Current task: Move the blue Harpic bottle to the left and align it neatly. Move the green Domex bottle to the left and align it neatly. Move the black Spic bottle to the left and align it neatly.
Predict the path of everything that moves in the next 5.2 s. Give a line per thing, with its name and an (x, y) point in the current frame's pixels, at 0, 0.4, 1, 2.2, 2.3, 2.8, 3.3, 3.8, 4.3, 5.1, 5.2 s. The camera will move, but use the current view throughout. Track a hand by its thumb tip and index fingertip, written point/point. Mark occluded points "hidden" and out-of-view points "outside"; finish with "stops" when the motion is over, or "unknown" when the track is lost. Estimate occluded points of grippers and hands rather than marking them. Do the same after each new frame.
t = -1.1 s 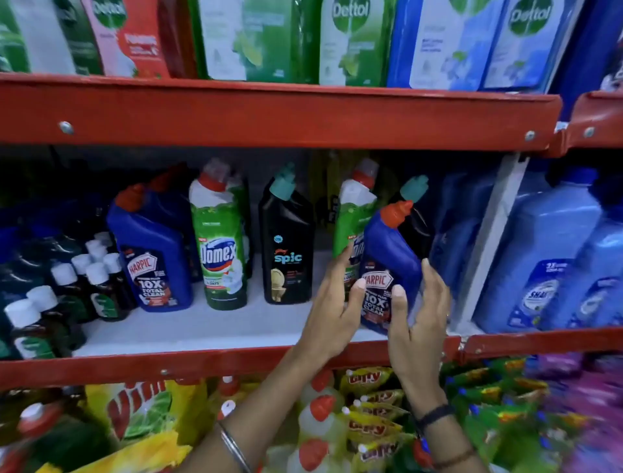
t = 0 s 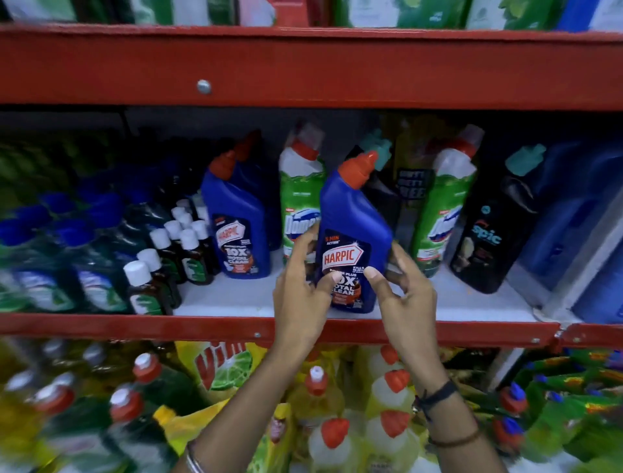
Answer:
blue Harpic bottle with orange cap: (352, 239) (242, 240) (224, 244) stops
green and white Domex bottle: (443, 208) (443, 208) (443, 208) (444, 217) (440, 221) (353, 225) (306, 228) stops
black Spic bottle with teal cap: (494, 226) (494, 226) (494, 226) (494, 226) (494, 226) (494, 226) (494, 226) (494, 226) (494, 226) (460, 225) (446, 223)
left hand: (334, 275)/(322, 224) (231, 279)/(209, 232) (218, 279)/(189, 237) (424, 258)/(417, 209) (420, 260)/(413, 208) (335, 267)/(320, 215) (290, 269)/(273, 218) (322, 264)/(307, 227) (469, 248)/(462, 218) (446, 257)/(436, 231) (430, 257)/(420, 228)
right hand: (368, 269)/(382, 235) (262, 267)/(273, 240) (247, 270)/(259, 244) (452, 247)/(469, 216) (448, 251)/(464, 221) (361, 260)/(378, 228) (316, 258)/(332, 227) (350, 260)/(362, 232) (500, 259)/(533, 240) (474, 262)/(497, 232) (460, 263)/(481, 231)

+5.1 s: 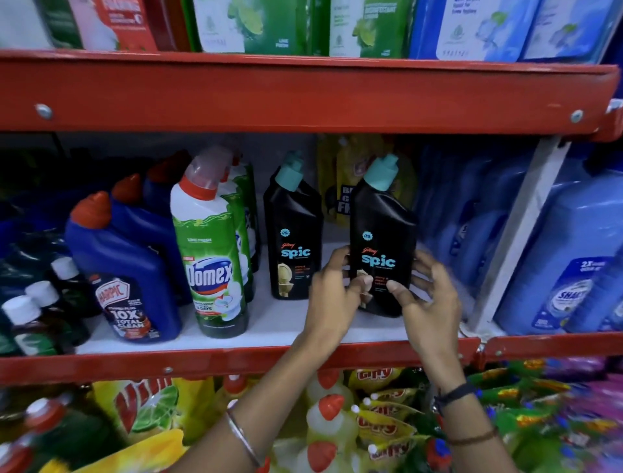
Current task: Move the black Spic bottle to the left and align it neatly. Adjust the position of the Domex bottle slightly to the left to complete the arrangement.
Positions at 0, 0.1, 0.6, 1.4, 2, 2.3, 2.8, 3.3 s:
black Spic bottle with teal cap: (381, 242) (364, 241) (299, 254) (293, 260) stops
left hand: (365, 276)/(356, 249) (345, 277)/(336, 248) (269, 290)/(263, 257) (264, 284)/(253, 248) (174, 297)/(179, 263) (165, 296)/(178, 258) (113, 315)/(145, 272) (14, 308)/(62, 261)
right hand: (390, 280)/(408, 249) (374, 282)/(391, 249) (308, 293)/(320, 265) (335, 280)/(318, 268) (228, 322)/(239, 282) (229, 302)/(220, 277) (204, 320)/(209, 287) (142, 305)/(160, 279)

